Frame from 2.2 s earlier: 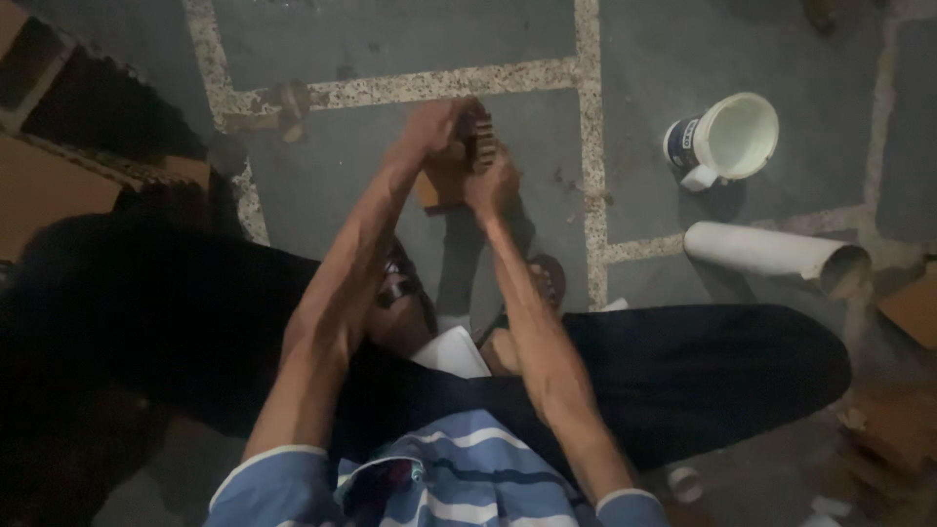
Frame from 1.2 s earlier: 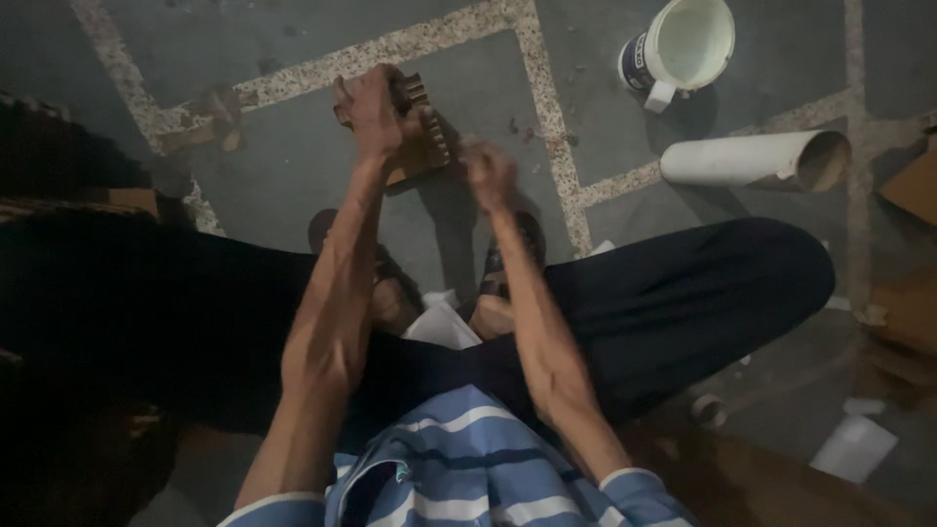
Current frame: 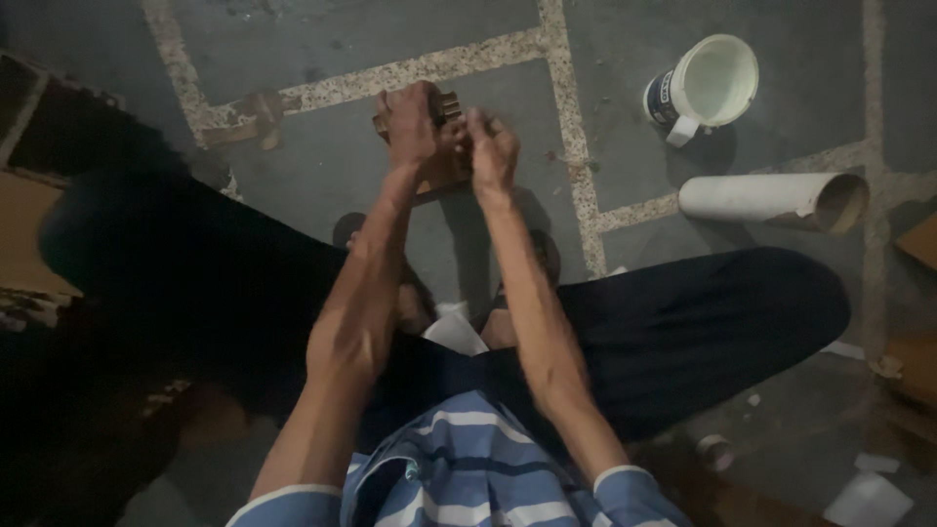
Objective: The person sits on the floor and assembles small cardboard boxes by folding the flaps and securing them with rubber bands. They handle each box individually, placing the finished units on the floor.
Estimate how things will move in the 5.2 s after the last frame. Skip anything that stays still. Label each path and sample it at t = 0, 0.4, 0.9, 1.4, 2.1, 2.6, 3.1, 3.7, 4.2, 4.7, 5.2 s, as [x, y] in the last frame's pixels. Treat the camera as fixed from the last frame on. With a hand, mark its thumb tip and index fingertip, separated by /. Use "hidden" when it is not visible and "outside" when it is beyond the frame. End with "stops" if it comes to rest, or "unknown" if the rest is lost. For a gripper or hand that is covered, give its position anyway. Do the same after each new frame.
left hand: [456, 119]/[436, 95] [453, 121]/[436, 94] [453, 123]/[435, 92] [453, 111]/[450, 94] [463, 117]/[442, 89] [460, 117]/[442, 89] [459, 120]/[441, 92] [459, 119]/[438, 80] [480, 131]/[476, 119] [458, 129]/[456, 120] [373, 110]/[367, 67]
right hand: [476, 111]/[468, 117] [474, 113]/[465, 120] [474, 117]/[467, 122] [404, 161]/[395, 153] [486, 134]/[479, 135] [482, 137]/[473, 137] [481, 137]/[470, 140] [480, 137]/[472, 140] [485, 130]/[475, 132] [495, 122]/[485, 127] [498, 140]/[492, 123]

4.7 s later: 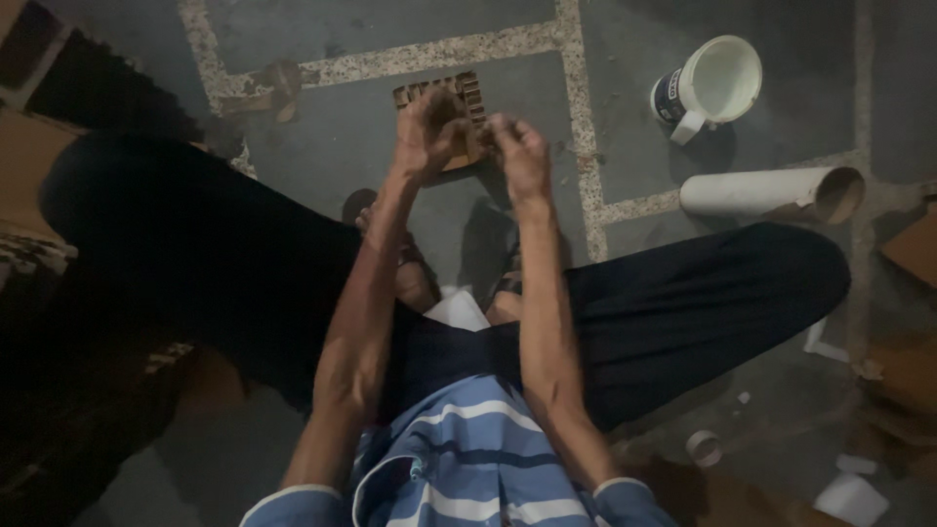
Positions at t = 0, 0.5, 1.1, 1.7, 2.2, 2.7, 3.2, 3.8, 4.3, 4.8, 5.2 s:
brown honeycomb cardboard corner box: [441, 123] [441, 123] [441, 128] [446, 116] [449, 115] [472, 104] [461, 179] [454, 183] [456, 185] [454, 187] [452, 173]
left hand: [460, 124]/[458, 115] [375, 102]/[369, 58] [373, 120]/[344, 105] [475, 108]/[401, 44] [506, 163]/[468, 122] [449, 101]/[444, 103] [419, 134]/[436, 149] [437, 140]/[439, 137] [444, 143]/[441, 142] [443, 145]/[436, 144] [430, 130]/[431, 130]
right hand: [497, 118]/[487, 123] [498, 136]/[493, 119] [477, 154]/[493, 100] [476, 203]/[506, 163] [474, 174]/[495, 177] [573, 115]/[573, 96] [688, 198]/[641, 35] [646, 193]/[624, 50] [635, 195]/[606, 58] [632, 190]/[596, 48] [683, 177]/[633, 39]

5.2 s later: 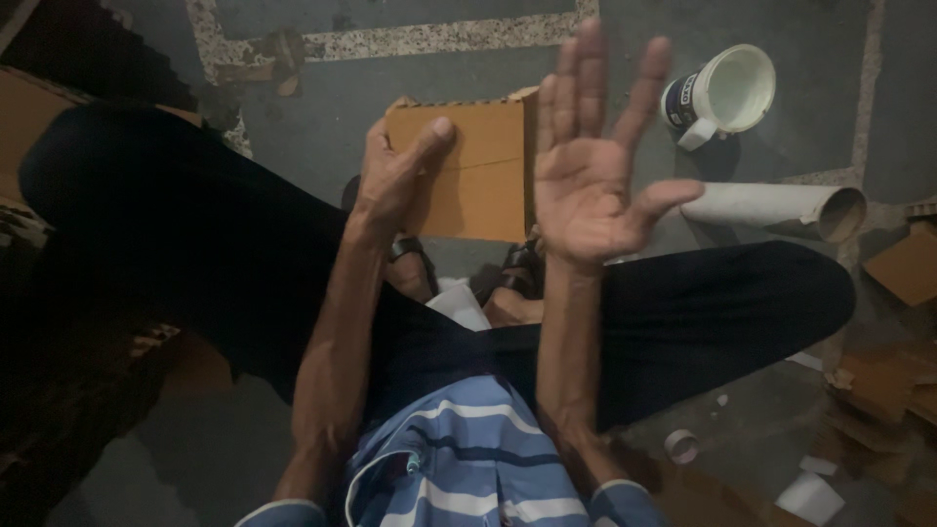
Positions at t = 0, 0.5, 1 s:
left hand: [444, 124]/[442, 122] [442, 127]/[438, 124] [424, 119]/[424, 117]
right hand: [708, 199]/[667, 50] [660, 212]/[632, 68] [676, 208]/[634, 57]

